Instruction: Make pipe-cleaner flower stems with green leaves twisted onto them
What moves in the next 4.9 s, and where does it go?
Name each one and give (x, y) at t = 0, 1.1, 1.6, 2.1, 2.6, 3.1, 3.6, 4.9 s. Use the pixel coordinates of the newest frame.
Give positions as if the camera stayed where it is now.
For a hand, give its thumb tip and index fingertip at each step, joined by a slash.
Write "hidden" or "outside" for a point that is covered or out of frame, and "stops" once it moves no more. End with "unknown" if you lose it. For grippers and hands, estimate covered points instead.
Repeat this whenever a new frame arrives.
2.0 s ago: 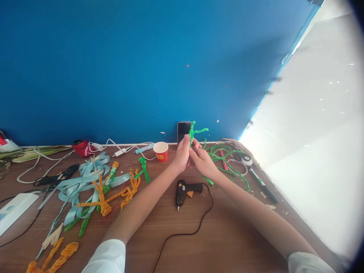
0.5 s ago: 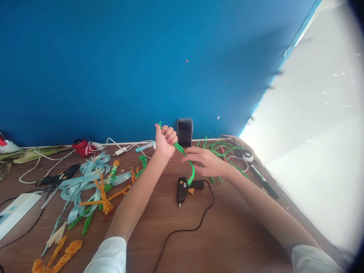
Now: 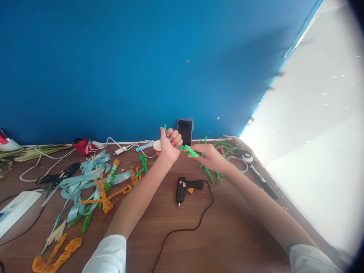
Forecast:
green pipe-cleaner leaf bundle: (184, 149) (181, 142) (178, 137) (181, 148) (183, 147) (198, 144) stops
left hand: (161, 125)/(169, 137) (166, 124)/(182, 135) (185, 127)/(180, 141) (172, 125)/(176, 141) (188, 133)/(184, 129) (197, 146)/(190, 148) (195, 148)/(190, 151) (199, 146)/(194, 154)
right hand: (192, 155)/(184, 153) (187, 155)/(187, 156) (185, 154)/(189, 160) (186, 157)/(190, 157) (196, 154)/(196, 154) (202, 145)/(205, 150) (200, 146)/(202, 147) (206, 146)/(204, 152)

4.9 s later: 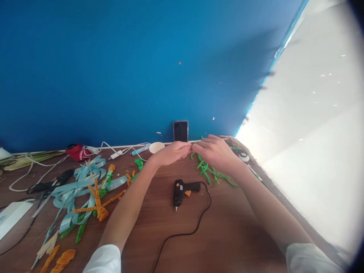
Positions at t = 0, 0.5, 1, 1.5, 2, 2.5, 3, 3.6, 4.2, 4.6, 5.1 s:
green pipe-cleaner leaf bundle: (192, 146) (187, 148) (189, 148) (190, 150) (187, 149) (187, 149) (187, 150) (187, 152) (188, 150) (189, 153) (190, 146)
left hand: (193, 148)/(189, 157) (187, 148)/(179, 159) (185, 151)/(184, 157) (185, 152)/(184, 159) (183, 151)/(182, 157) (185, 151)/(182, 158) (183, 153)/(183, 159) (180, 157)/(183, 160) (177, 156)/(180, 159) (178, 160)/(179, 165) (185, 147)/(185, 149)

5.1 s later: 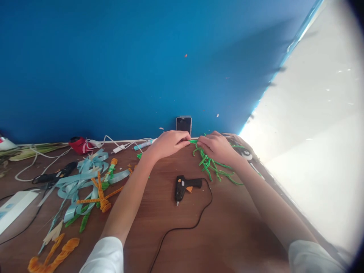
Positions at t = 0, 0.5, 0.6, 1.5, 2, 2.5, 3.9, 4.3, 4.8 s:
green pipe-cleaner leaf bundle: (193, 142) (193, 139) (192, 137) (198, 130) (190, 130) (183, 137) (183, 144) (182, 143) (195, 145)
left hand: (189, 143)/(189, 145) (184, 140)/(183, 144) (182, 136)/(180, 140) (194, 137)/(194, 139) (191, 126)/(199, 138) (174, 119)/(183, 132) (165, 122)/(165, 134) (167, 121)/(166, 127) (195, 149)/(190, 150)
right hand: (200, 143)/(203, 147) (198, 144)/(194, 137) (199, 144)/(195, 134) (205, 133)/(201, 134) (193, 144)/(192, 152) (191, 147)/(190, 155) (190, 148)/(188, 155) (195, 147)/(196, 155) (203, 145)/(206, 152)

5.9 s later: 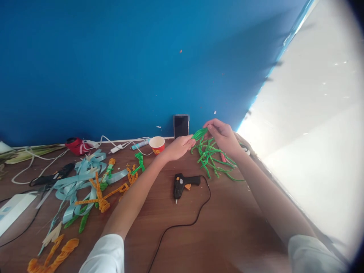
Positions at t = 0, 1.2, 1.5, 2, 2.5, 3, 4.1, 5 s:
green pipe-cleaner leaf bundle: (199, 135) (194, 139) (194, 135) (192, 135) (188, 133) (189, 130) (195, 135) (194, 134)
long green pipe cleaner: hidden hidden hidden hidden (208, 150) (216, 122) (213, 158) (207, 154)
left hand: (197, 139)/(192, 147) (190, 143)/(185, 152) (189, 140)/(188, 148) (188, 139)/(187, 148) (188, 139)/(187, 146) (189, 136)/(188, 144) (196, 140)/(198, 146) (194, 138)/(193, 146)
right hand: (208, 125)/(205, 128) (202, 138)/(200, 132) (206, 145)/(203, 144) (207, 147)/(209, 142) (210, 151)/(205, 151) (209, 128)/(205, 130) (200, 134)/(202, 140) (204, 132)/(202, 131)

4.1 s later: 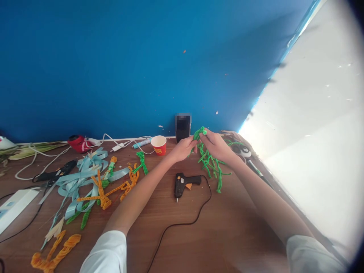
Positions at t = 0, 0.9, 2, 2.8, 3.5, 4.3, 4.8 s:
green pipe-cleaner leaf bundle: (197, 135) (196, 134) (195, 127) (193, 123) (208, 157) (205, 136) (201, 129)
long green pipe cleaner: (215, 158) (209, 154) (204, 156) (202, 150) (202, 141) (207, 151) (207, 152)
left hand: (198, 140)/(200, 145) (196, 138)/(194, 146) (188, 127)/(188, 142) (188, 125)/(186, 138) (203, 151)/(190, 159) (199, 139)/(194, 147) (199, 135)/(194, 142)
right hand: (202, 134)/(203, 140) (206, 131)/(204, 130) (196, 137)/(196, 141) (197, 139)/(195, 146) (206, 134)/(205, 139) (205, 139)/(195, 139) (201, 136)/(199, 140)

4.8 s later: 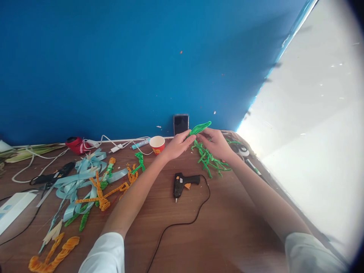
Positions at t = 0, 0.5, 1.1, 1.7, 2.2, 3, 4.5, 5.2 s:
green pipe-cleaner leaf bundle: (199, 129) (201, 131) (198, 130) (193, 135) (195, 137) (201, 145) (202, 151) (189, 130)
long green pipe cleaner: (205, 152) (205, 151) (207, 153) (211, 161) (211, 159) (220, 144) (227, 117) (214, 141)
left hand: (196, 135)/(192, 143) (197, 137)/(200, 142) (196, 136)/(188, 145) (191, 138)/(190, 143) (190, 140)/(191, 142) (193, 143)/(197, 139) (195, 146)/(195, 149) (187, 134)/(189, 135)
right hand: (199, 136)/(196, 140) (200, 136)/(195, 136) (196, 136)/(196, 140) (197, 140)/(193, 140) (195, 137)/(197, 140) (193, 142)/(194, 136) (201, 133)/(207, 140) (189, 143)/(189, 148)

